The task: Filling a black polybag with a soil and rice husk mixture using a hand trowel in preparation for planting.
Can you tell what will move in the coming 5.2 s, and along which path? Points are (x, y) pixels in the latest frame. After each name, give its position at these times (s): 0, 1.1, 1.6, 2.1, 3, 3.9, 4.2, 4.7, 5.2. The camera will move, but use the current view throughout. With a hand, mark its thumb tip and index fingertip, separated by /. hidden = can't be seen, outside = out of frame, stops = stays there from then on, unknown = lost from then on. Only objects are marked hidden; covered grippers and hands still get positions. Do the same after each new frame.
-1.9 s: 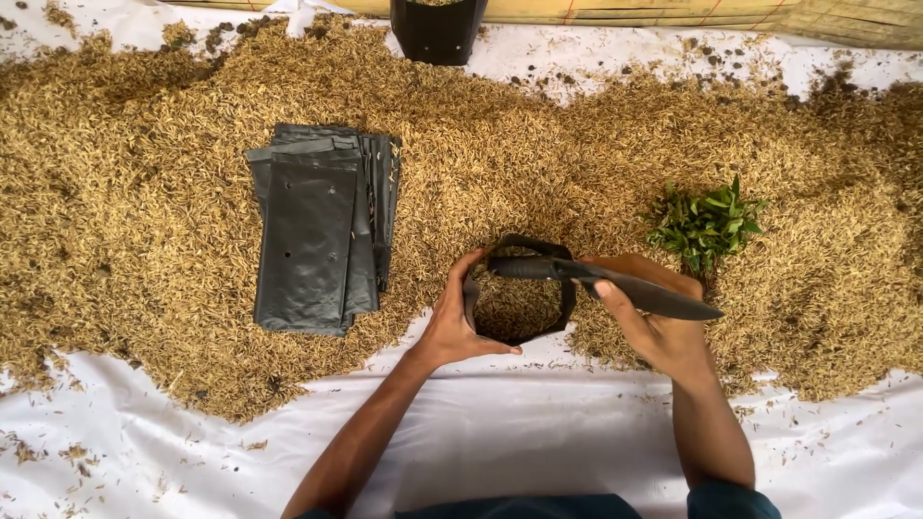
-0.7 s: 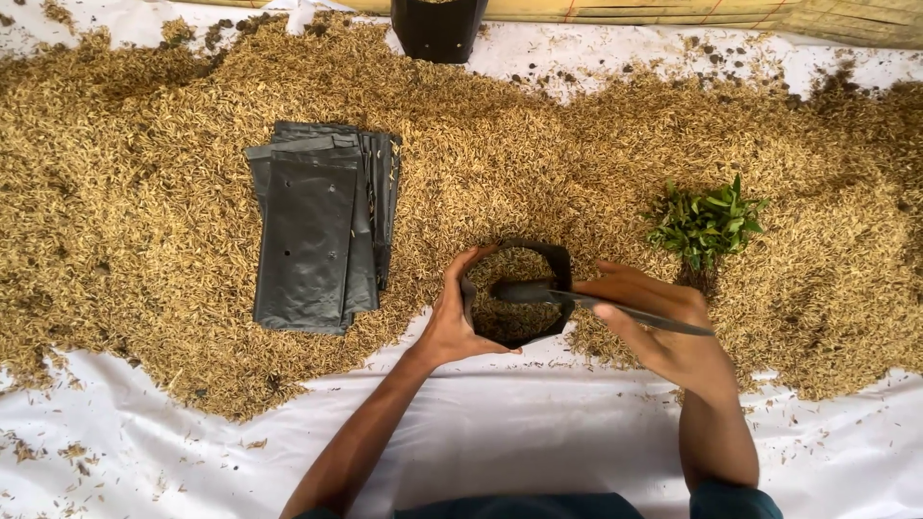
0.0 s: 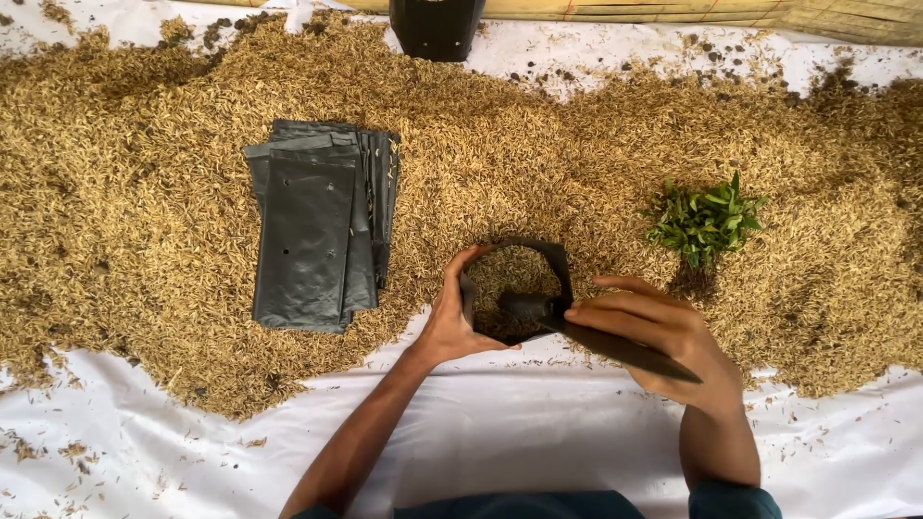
dark hand trowel: (594, 334) (592, 345) (603, 358) (602, 292) (704, 213) (586, 176) (583, 174) (613, 157) (585, 240)
right hand: (593, 342)/(574, 328) (586, 346)/(569, 332) (581, 363)/(573, 348) (559, 303)/(559, 265) (710, 224)/(737, 220) (601, 176)/(606, 170) (600, 174)/(597, 171) (629, 145)/(640, 149) (574, 235)/(599, 208)

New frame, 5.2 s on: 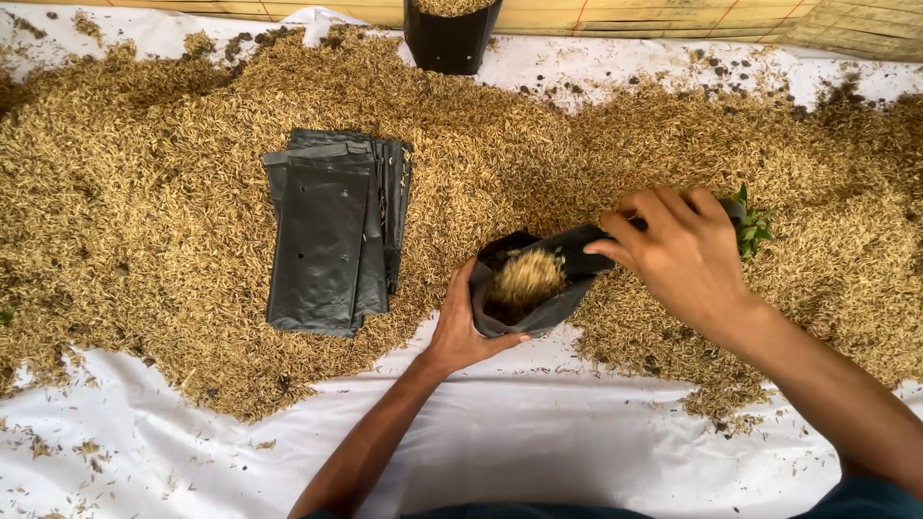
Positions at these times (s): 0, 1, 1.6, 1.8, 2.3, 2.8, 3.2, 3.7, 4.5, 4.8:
dark hand trowel: (594, 248) (597, 131) (623, 153) (637, 146) (614, 225) (652, 227) (739, 290) (618, 331) (625, 323) (608, 324)
left hand: (525, 340)/(475, 255) (526, 340)/(475, 255) (527, 349)/(481, 257) (528, 344)/(482, 259) (527, 345)/(476, 253) (527, 349)/(478, 253) (525, 350)/(480, 254) (525, 348)/(485, 255) (521, 357)/(482, 252) (469, 326)/(488, 234)
right hand: (583, 243)/(607, 217) (634, 149)/(609, 126) (634, 159)/(634, 147) (652, 145)/(658, 141) (629, 221)/(627, 225) (635, 215)/(674, 207) (691, 295)/(690, 283) (587, 325)/(585, 340) (614, 316)/(615, 321) (598, 324)/(600, 319)

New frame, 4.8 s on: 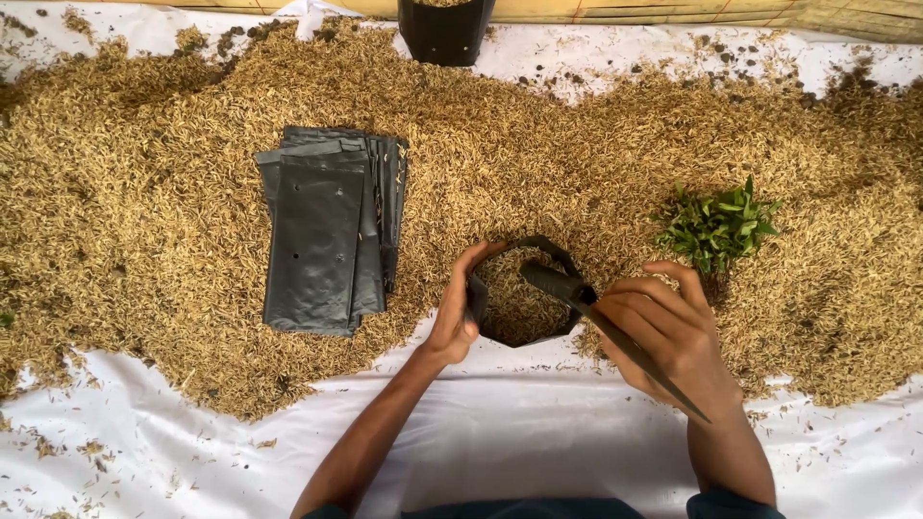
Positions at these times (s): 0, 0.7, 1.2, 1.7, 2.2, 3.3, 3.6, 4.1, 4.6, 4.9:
dark hand trowel: (606, 326) (594, 324) (580, 336) (596, 365) (619, 389) (628, 354) (623, 340) (591, 325) (565, 346) (579, 361)
left hand: (464, 328)/(484, 233) (475, 267)/(492, 236) (492, 260)/(527, 249) (516, 261)/(538, 248) (512, 258)/(533, 241) (486, 255)/(499, 239) (496, 258)/(510, 248) (495, 249)/(506, 243) stops
right hand: (596, 326)/(598, 321) (582, 326)/(580, 319) (567, 333)/(563, 327) (570, 354)/(575, 353) (591, 371)/(598, 363) (609, 337)/(611, 337) (610, 328)/(612, 322) (577, 323)/(575, 310) (555, 342)/(547, 318) (562, 355)/(558, 335)

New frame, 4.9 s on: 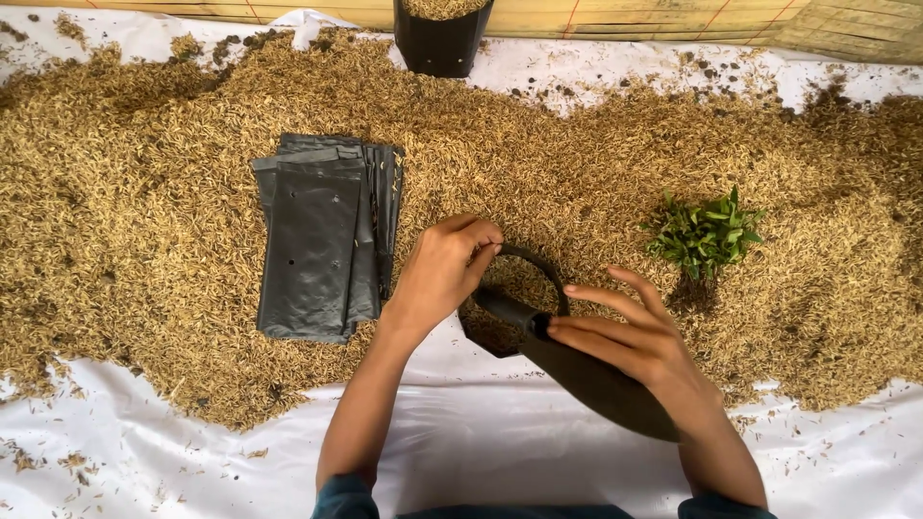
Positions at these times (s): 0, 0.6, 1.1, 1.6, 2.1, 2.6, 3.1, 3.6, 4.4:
dark hand trowel: (574, 363) (587, 344) (586, 373) (593, 362) (612, 328) (616, 302) (585, 325) (560, 342) (598, 346)
right hand: (557, 358)/(553, 338) (570, 340)/(568, 327) (562, 369)/(565, 361) (584, 356)/(578, 341) (603, 327)/(599, 326) (609, 298)/(598, 298) (575, 318)/(569, 319) (549, 342)/(545, 338) (589, 343)/(582, 344)

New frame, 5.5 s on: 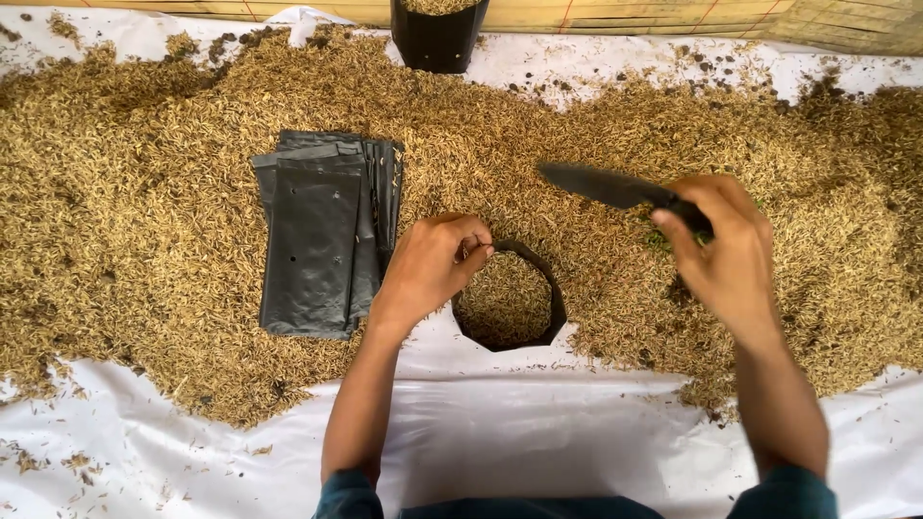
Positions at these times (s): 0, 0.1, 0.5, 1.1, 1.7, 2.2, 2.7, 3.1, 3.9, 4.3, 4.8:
dark hand trowel: (646, 193) (667, 185) (648, 171) (617, 162) (610, 227) (611, 255) (669, 161) (599, 180) (626, 163) (597, 230) (613, 251)
right hand: (664, 208)/(669, 194) (684, 185)/(678, 162) (666, 177)/(663, 193) (628, 156)/(635, 151) (614, 214)/(620, 225) (595, 235)/(636, 232) (676, 152)/(677, 149) (613, 173)/(620, 174) (635, 156)/(644, 156) (599, 220)/(612, 231) (627, 244)/(639, 231)

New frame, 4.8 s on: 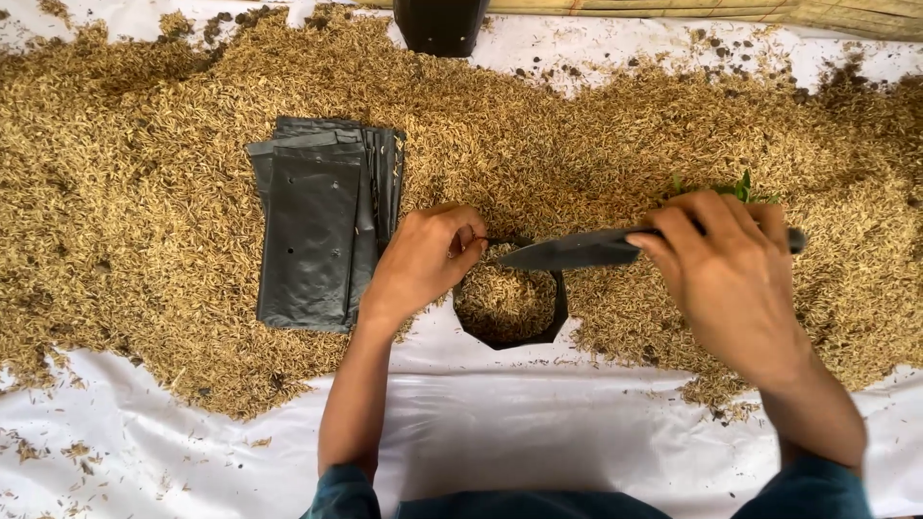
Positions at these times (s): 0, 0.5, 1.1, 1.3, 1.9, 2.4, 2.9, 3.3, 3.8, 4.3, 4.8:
dark hand trowel: (623, 245) (701, 231) (639, 288) (656, 295) (627, 300) (627, 291) (611, 306) (632, 336) (637, 327) (661, 290) (636, 285)
left hand: (475, 243)/(487, 240) (478, 246)/(491, 237) (472, 249)/(490, 239) (472, 251)/(501, 256) (494, 258)/(509, 237) (495, 359)/(467, 250) (529, 337)/(475, 244) (525, 345)/(473, 249) stops
right hand: (638, 238)/(651, 224) (660, 252)/(696, 199) (613, 286)/(602, 282) (628, 285)/(615, 280) (608, 286)/(597, 279) (607, 278)/(595, 269) (599, 300)/(583, 288) (611, 329)/(587, 320) (617, 314)/(592, 303) (651, 279)/(628, 276) (627, 275)/(602, 259)

